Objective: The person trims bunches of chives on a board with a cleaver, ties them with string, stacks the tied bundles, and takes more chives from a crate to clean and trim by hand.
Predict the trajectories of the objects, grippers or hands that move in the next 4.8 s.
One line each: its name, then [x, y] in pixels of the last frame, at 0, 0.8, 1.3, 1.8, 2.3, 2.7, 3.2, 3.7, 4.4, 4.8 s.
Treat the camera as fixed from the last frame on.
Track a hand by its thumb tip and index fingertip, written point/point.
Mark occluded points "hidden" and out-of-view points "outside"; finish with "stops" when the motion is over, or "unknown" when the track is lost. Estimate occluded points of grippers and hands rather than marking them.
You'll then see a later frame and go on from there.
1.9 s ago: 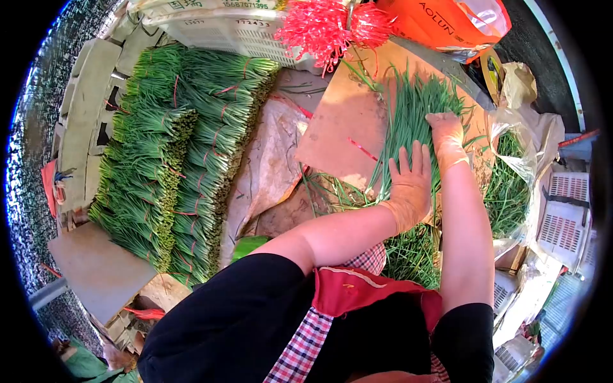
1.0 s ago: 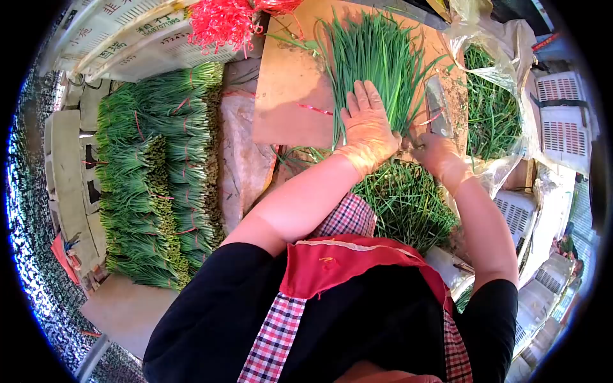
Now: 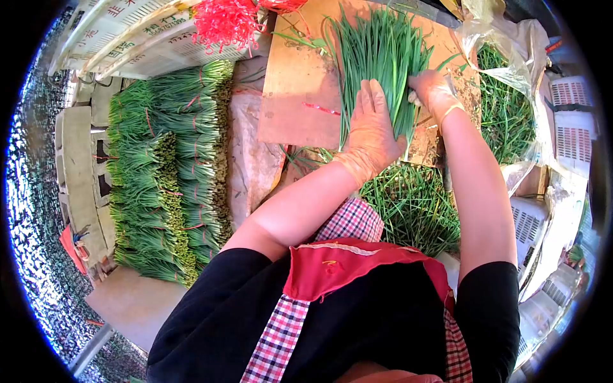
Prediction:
red tying string: [324, 110] [324, 110] [320, 111] [319, 108] [366, 108] [361, 102] [361, 96] [352, 96] stops
left hand: [399, 138]/[369, 82] [408, 135]/[377, 78] [399, 122]/[379, 81] [394, 119]/[348, 73] [315, 107]/[313, 105] [334, 107]/[331, 106] [350, 101]/[356, 108] [345, 98]/[348, 88] [338, 97]/[338, 93] [341, 100]/[341, 97]
right hand: [409, 91]/[412, 92] [425, 134]/[414, 128] [411, 127]/[409, 121] [370, 111]/[367, 106] [371, 110]/[362, 100] [367, 106]/[360, 97] [370, 103]/[367, 97] [363, 101]/[363, 97] [358, 101]/[359, 97] [357, 101]/[357, 96]

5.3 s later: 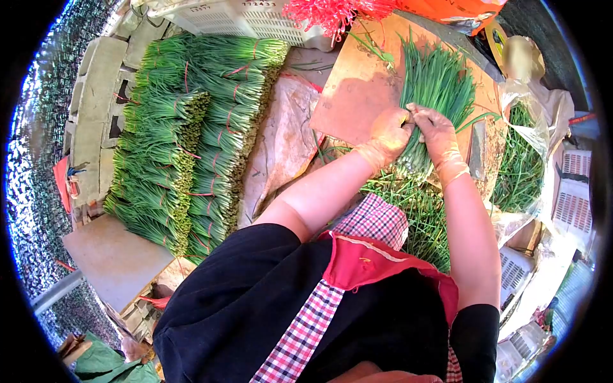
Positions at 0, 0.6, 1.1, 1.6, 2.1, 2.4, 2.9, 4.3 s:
bunch of green chives: [433, 103] [427, 85] [420, 90] [423, 102] [497, 109] [487, 117] [405, 127] [397, 137]
red tying string: [410, 115] [405, 124] [400, 131] [401, 117] [422, 123] [435, 127] [457, 135] [436, 145]
left hand: [410, 126]/[410, 122] [395, 119]/[386, 67] [388, 110]/[380, 89] [420, 89]/[395, 105] [481, 135]/[473, 84] [452, 153]/[459, 91] [336, 108]/[344, 91] [435, 154]/[450, 127]
right hand: [415, 115]/[412, 107] [414, 94]/[409, 95] [410, 156]/[406, 159] [427, 125]/[418, 131] [455, 137]/[481, 121] [453, 144]/[444, 128] [415, 165]/[418, 133] [445, 168]/[446, 171]

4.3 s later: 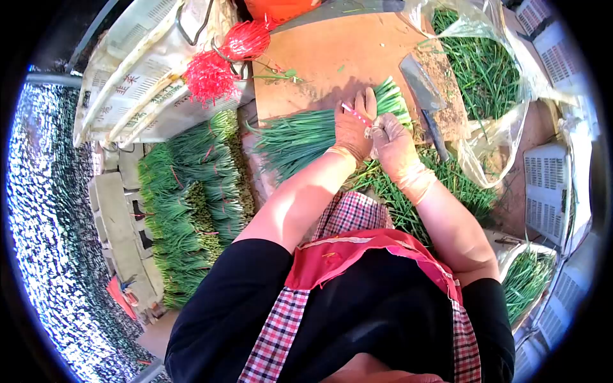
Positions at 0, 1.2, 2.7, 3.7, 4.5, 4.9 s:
bunch of green chives: [328, 132] [342, 127] [312, 152] [396, 177] [398, 274] [385, 170]
red tying string: [357, 115] [390, 134] [213, 82] [229, 125] [157, 140] [155, 136]
left hand: [373, 121]/[366, 89] [392, 122]/[378, 77] [164, 103]/[188, 76] [164, 157]/[222, 80] [140, 183]/[170, 86] [142, 180]/[170, 90]
right hand: [371, 129]/[373, 131] [440, 126]/[443, 125] [446, 186]/[458, 172] [545, 302]/[542, 296] [470, 325]/[482, 311] [517, 319]/[513, 311]

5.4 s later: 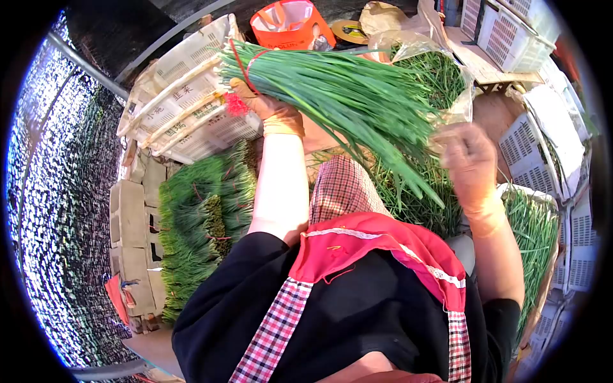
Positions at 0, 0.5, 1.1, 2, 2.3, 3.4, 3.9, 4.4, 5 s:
bunch of green chives: [333, 94] [434, 118] [435, 114] [435, 128] [428, 123] [432, 131] [425, 115] [432, 119] [437, 132]
red tying string: [247, 72] [327, 122] [409, 189] [419, 193] [419, 188] [419, 190] [425, 177] [413, 191] [414, 199]
left hand: [230, 84]/[252, 54] [424, 164]/[471, 116] [420, 122]/[413, 110] [425, 133]/[424, 124] [419, 129]/[418, 122] [421, 135]/[422, 128] [406, 115]/[407, 108] [431, 130]/[427, 103] [419, 118]/[418, 114]
right hand: [444, 135]/[442, 138] [469, 101]/[424, 93] [425, 151]/[429, 132] [467, 97]/[467, 90] [490, 111]/[491, 106] [443, 108]/[449, 108] [466, 163]/[488, 130] [430, 141]/[437, 117] [449, 148]/[450, 134]

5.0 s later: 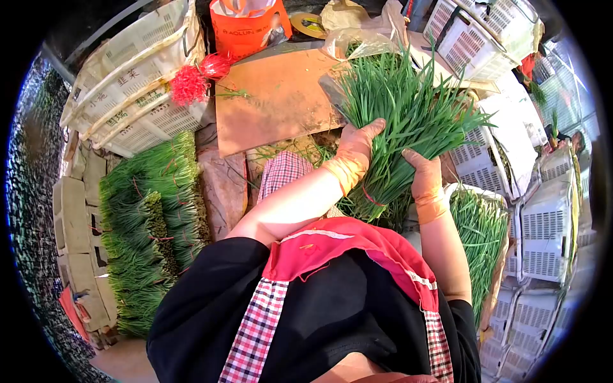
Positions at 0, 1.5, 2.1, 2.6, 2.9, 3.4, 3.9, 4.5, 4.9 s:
bunch of green chives: [397, 134] [396, 130] [389, 127] [387, 126] [386, 125] [388, 128] [394, 117] [385, 115] [331, 103]
red tying string: [370, 198] hidden hidden hidden hidden hidden hidden [384, 193] [359, 123]
left hand: [381, 119]/[378, 114] [383, 123]/[380, 114] [383, 125]/[383, 114] [383, 126]/[380, 115] [384, 125]/[382, 113] [383, 126]/[382, 117] [376, 112]/[365, 100] [384, 101]/[399, 103] [267, 134]/[218, 93]
right hand: [408, 150]/[410, 136] [418, 128]/[421, 98] [410, 127]/[416, 118] [404, 127]/[413, 115] [405, 122]/[409, 102] [405, 122]/[407, 115] [440, 143]/[443, 146] [393, 205]/[416, 165] [375, 123]/[362, 114]

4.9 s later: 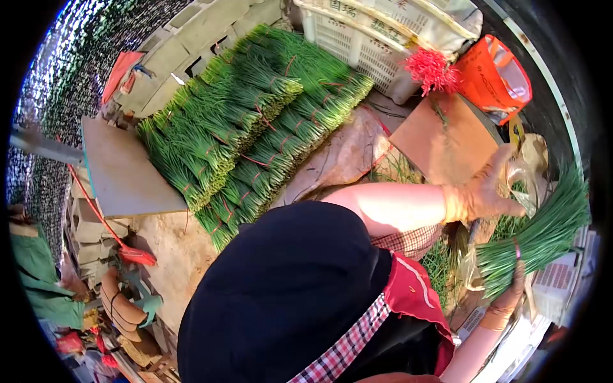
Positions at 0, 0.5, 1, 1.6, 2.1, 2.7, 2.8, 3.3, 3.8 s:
bunch of green chives: [536, 239] [342, 44] [271, 44] [280, 56] [290, 61] [283, 63] stops
red tying string: [517, 251] [378, 91] [285, 52] [292, 65] stops
steel cleaver: [499, 201] [489, 195] [480, 189] [484, 197] stops
left hand: [518, 218]/[506, 146] [399, 107]/[384, 75] [298, 51]/[276, 61] [304, 64]/[276, 70] [306, 70]/[296, 66] [324, 87]/[316, 89] [325, 88]/[316, 91] [319, 88]/[317, 91] [323, 93]/[318, 89]
right hand: [523, 262]/[517, 246] [391, 119]/[410, 82] [469, 210]/[475, 203] [467, 240]/[470, 235] [461, 247]/[464, 241] [461, 263]/[462, 260] stops

